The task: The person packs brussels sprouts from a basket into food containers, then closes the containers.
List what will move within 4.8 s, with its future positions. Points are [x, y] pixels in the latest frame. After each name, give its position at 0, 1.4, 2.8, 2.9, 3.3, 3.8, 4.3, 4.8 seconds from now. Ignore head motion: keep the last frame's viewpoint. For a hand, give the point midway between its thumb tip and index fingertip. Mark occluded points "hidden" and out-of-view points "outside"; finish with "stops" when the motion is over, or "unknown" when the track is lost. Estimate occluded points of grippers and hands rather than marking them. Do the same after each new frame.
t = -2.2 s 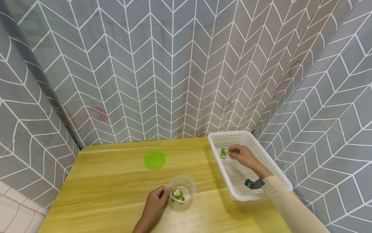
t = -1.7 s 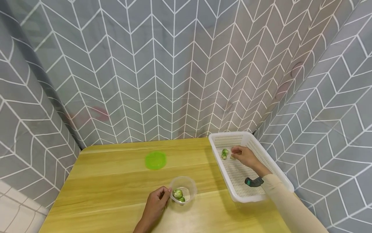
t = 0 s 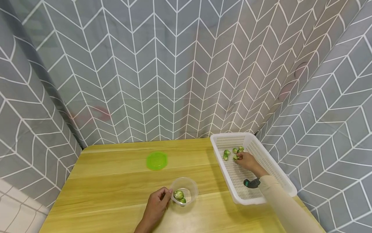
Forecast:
small pale green brussels sprout: [235, 158] [235, 158] [234, 154] [234, 154] [233, 153] [231, 152] [223, 154] [211, 161]
right hand: [236, 160] [234, 160] [233, 155] [233, 155] [233, 153] [230, 152] [222, 154] [210, 163]

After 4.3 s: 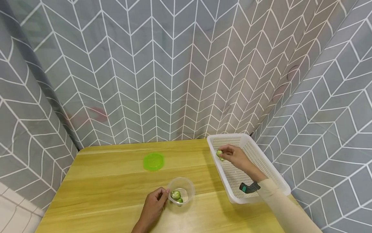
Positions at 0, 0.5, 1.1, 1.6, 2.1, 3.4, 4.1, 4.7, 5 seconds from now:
small pale green brussels sprout: [219, 153] [207, 161] [190, 174] [179, 183] [175, 187] [185, 196] stops
right hand: [218, 154] [207, 162] [187, 175] [177, 185] [173, 189] [186, 178] [201, 169] [213, 159] [218, 155]

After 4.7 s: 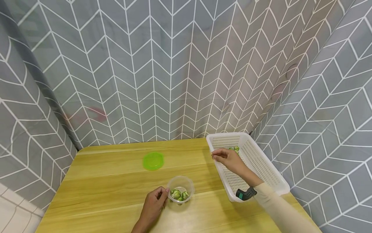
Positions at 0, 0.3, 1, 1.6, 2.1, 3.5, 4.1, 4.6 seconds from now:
right hand: [212, 158] [217, 155] [224, 152] [221, 151] [221, 152] [218, 153] [219, 152] [221, 150]

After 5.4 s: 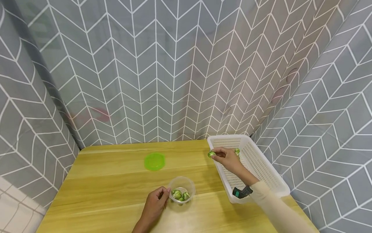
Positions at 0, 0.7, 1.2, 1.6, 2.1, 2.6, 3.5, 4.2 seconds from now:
large green brussels sprout: [211, 154] [195, 169] [185, 178] [178, 184] [175, 188] [182, 189] stops
right hand: [211, 156] [194, 170] [184, 180] [176, 185] [173, 190] [178, 185] [202, 166] [217, 155]

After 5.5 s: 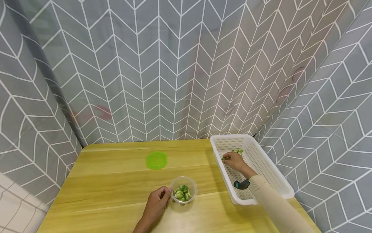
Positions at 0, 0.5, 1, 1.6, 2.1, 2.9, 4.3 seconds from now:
dark green brussels sprout: [224, 159] [224, 159] [223, 160] [222, 160] [223, 158] [225, 152] [201, 164]
right hand: [223, 160] [222, 161] [222, 161] [222, 162] [222, 159] [224, 154] [199, 166]

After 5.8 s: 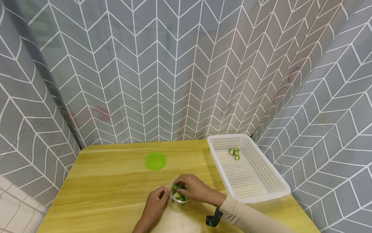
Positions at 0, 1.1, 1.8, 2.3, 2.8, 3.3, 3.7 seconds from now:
right hand: [173, 190] [191, 173] [217, 157] [228, 153] [235, 153] [238, 156] [237, 159]

